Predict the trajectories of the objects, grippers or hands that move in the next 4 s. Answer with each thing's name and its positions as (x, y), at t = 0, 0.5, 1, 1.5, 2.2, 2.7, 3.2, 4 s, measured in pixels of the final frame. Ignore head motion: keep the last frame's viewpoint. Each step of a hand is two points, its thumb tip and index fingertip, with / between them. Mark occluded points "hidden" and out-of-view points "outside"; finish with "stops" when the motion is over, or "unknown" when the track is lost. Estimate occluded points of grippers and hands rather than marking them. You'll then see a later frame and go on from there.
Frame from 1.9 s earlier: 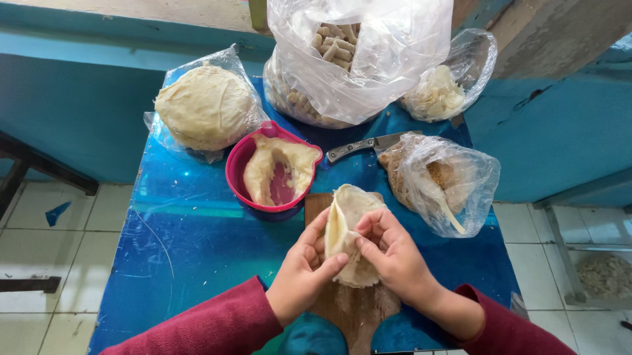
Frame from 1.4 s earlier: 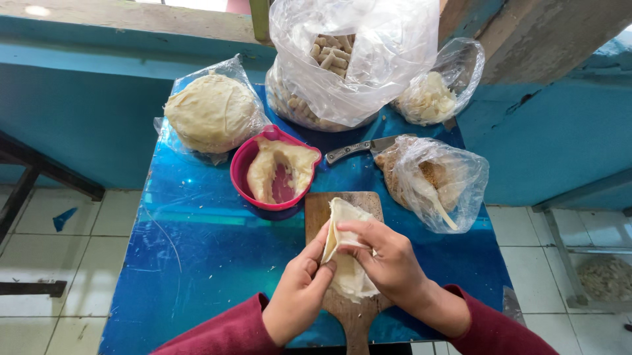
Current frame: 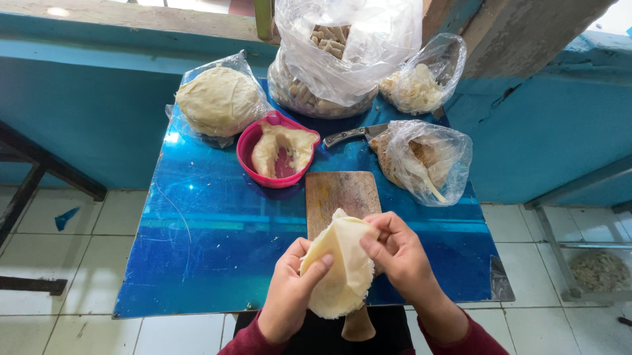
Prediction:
stack of round pastry wrappers: (332, 271) (334, 274) (295, 256) (214, 230) (245, 229) (218, 224) (253, 224) (316, 228)
thin round pastry wrapper: (355, 252) (362, 246) (373, 239) (384, 222) (353, 235) (321, 250) (347, 227) (349, 216)
left hand: (330, 254)/(328, 250) (326, 254)/(339, 247) (265, 234)/(286, 219) (179, 235)/(194, 209) (206, 238)/(223, 214) (181, 235)/(195, 209) (217, 231)/(232, 206) (279, 248)/(317, 222)
right hand: (365, 240)/(365, 227) (357, 243)/(354, 241) (411, 212)/(401, 219) (398, 210)/(382, 207) (347, 211)/(334, 186) (333, 223)/(313, 194) (361, 208)/(345, 175) (324, 274)/(325, 263)

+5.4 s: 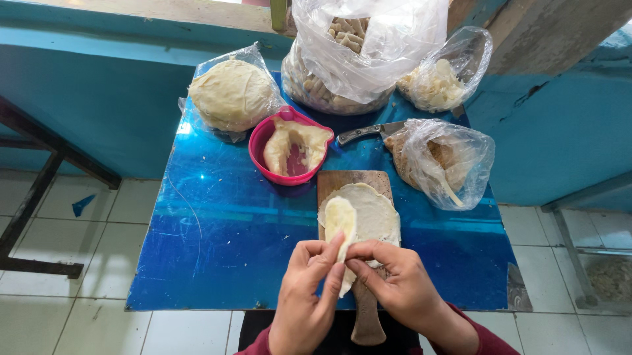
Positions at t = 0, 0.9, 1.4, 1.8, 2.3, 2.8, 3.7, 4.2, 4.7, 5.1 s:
stack of round pastry wrappers: (341, 235) (334, 229) (329, 234) (330, 239) (322, 270) (327, 274) (326, 291) (323, 247) (312, 251) (246, 238)
thin round pastry wrapper: hidden hidden hidden hidden (350, 259) (344, 262) (350, 277) (366, 247) (413, 225) (397, 237)
left hand: (340, 268)/(342, 237) (333, 271)/(319, 222) (336, 253)/(325, 232) (329, 253)/(329, 251) (307, 253)/(313, 254) (315, 252)/(317, 260) (327, 262)/(323, 240) (302, 247)/(301, 229) (267, 243)/(284, 238) (206, 240)/(222, 226)
right hand: (350, 267)/(347, 253) (345, 267)/(347, 256) (352, 236)/(351, 232) (330, 256)/(330, 222) (363, 231)/(354, 236) (350, 237)/(345, 239) (334, 259)/(339, 243) (381, 232)/(382, 230) (459, 196)/(457, 191) (402, 205)/(395, 210)

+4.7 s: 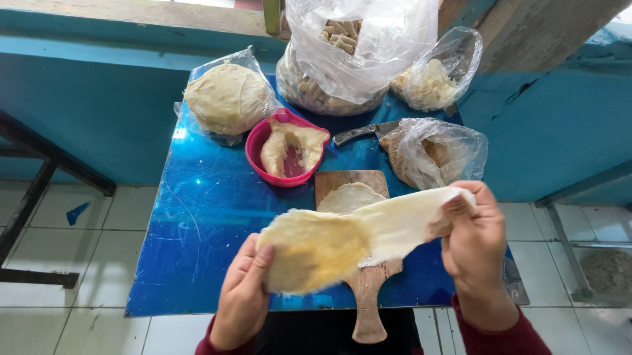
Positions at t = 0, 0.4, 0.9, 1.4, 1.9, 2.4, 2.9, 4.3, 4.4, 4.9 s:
stack of round pastry wrappers: (311, 251) (244, 240) (249, 245) (289, 240) (338, 232) (347, 236) (361, 224) (382, 210) stops
thin round pastry wrapper: (411, 223) (396, 235) (358, 227) (356, 209) stops
left hand: (266, 245)/(283, 240) (204, 243)/(220, 230) (211, 245)/(225, 235) (252, 247)/(262, 223) (315, 257)/(328, 225) (356, 274)/(336, 226) (352, 257)/(338, 203) (372, 238)/(377, 172) (369, 236)/(375, 171) (369, 231)/(369, 164)
right hand: (455, 193)/(453, 188) (399, 203)/(392, 209) (359, 201)/(356, 195) (366, 203)/(373, 169) (346, 273)/(348, 260) (361, 266)/(356, 260) (370, 246)/(365, 247) (379, 237)/(379, 233) stops

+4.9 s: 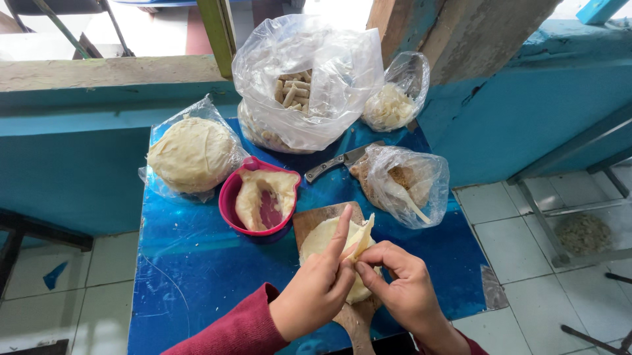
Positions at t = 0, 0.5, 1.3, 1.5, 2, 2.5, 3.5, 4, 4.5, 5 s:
stack of round pastry wrappers: (359, 242) (358, 239) (355, 243) (359, 241) (358, 244) (359, 246) (358, 237) (350, 248) (347, 255) (348, 259)
left hand: (352, 267)/(342, 201) (349, 264)/(339, 204) (345, 263)/(333, 199) (351, 270)/(344, 205) (361, 269)/(355, 243) (352, 256)/(347, 248) (348, 251)/(341, 250) (355, 253)/(346, 231) (340, 267)/(346, 247) (336, 279)/(341, 264)
right hand: (360, 269)/(359, 264) (361, 264)/(359, 260) (361, 268)/(360, 266) (362, 266)/(361, 264) (357, 270)/(370, 262) (360, 260)/(366, 239) (363, 242)/(361, 226) (355, 248)/(355, 241) (359, 258)/(359, 237) (361, 265)/(354, 254)

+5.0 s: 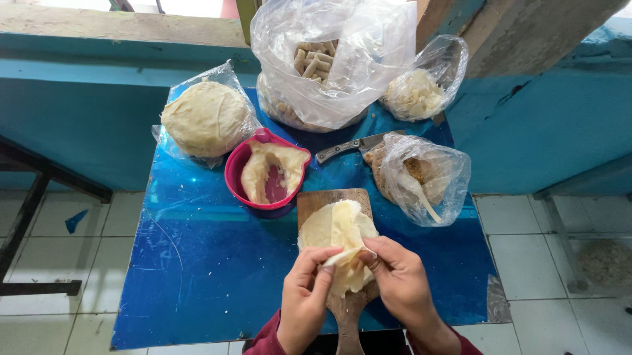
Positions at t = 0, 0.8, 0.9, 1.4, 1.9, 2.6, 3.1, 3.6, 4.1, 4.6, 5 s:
stack of round pastry wrappers: (349, 247) (341, 249) (341, 250) (330, 261) (328, 276) (312, 266) (249, 262) (219, 271) (238, 267) (234, 266) (250, 260)
thin round pastry wrapper: hidden hidden hidden (348, 254) (351, 268) (366, 251) (406, 229) (343, 251) (344, 248) stops
left hand: (333, 265)/(340, 250) (331, 262)/(328, 232) (330, 250)/(331, 231) (315, 247)/(315, 244) (308, 242)/(314, 245) (289, 238)/(309, 226) (212, 250)/(243, 229) (192, 250)/(220, 233) (213, 255)/(238, 239) (205, 256)/(232, 238) (224, 250)/(252, 234)
right hand: (361, 255)/(356, 243) (350, 256)/(348, 248) (342, 256)/(346, 242) (344, 251)/(343, 247) (343, 247)/(341, 246) (393, 222)/(385, 229) (429, 203)/(419, 208) (342, 224)/(335, 218) (343, 219)/(340, 215) (335, 222)/(329, 220) (349, 224)/(346, 206)

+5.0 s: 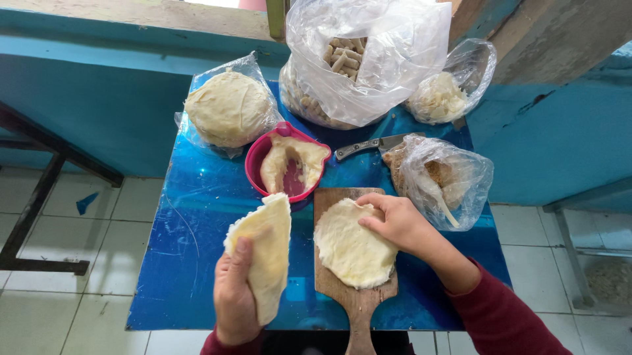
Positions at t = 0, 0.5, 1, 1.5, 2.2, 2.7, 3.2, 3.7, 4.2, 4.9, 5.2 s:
stack of round pastry wrappers: (264, 251) (313, 232) (342, 220) (339, 224) (353, 226) (346, 234) (346, 236) (341, 240) (349, 242) (334, 262) (339, 258)
left hand: (240, 241)/(267, 226) (279, 228)/(311, 206) (319, 245)/(333, 209) (349, 249)/(338, 227) (351, 251)/(342, 233) (348, 251)/(349, 244) (347, 249)/(343, 244) (327, 243)/(331, 238) (338, 251)/(343, 248) (319, 247)/(331, 245) (324, 254)/(339, 249)
right hand: (361, 223)/(359, 206) (361, 243)/(370, 233) (355, 264)/(361, 246) (364, 239)/(358, 239) (369, 232)/(356, 230) (357, 251)/(358, 245) (358, 250)/(361, 247) (360, 252)/(362, 251) (353, 246)/(355, 238) (335, 259)/(335, 240) (353, 259)/(342, 242)

